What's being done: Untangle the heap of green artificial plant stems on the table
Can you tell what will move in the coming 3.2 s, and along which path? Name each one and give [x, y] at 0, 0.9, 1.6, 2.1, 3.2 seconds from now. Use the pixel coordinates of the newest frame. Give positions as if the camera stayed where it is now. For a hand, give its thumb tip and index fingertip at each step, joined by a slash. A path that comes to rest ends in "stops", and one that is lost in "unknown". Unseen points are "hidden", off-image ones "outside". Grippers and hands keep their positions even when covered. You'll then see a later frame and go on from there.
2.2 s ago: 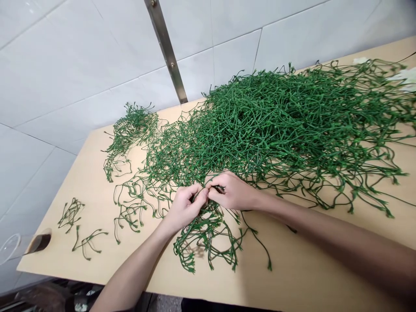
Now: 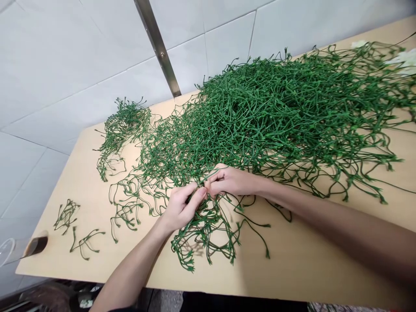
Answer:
left hand: [204, 189]/[194, 205] [200, 184]/[192, 200] [193, 177]/[188, 196] [195, 179]/[189, 196] [201, 186]/[192, 201]
right hand: [208, 190]/[218, 198] [210, 188]/[212, 193] [198, 183]/[198, 184] [198, 182]/[202, 182] [199, 187]/[207, 193]

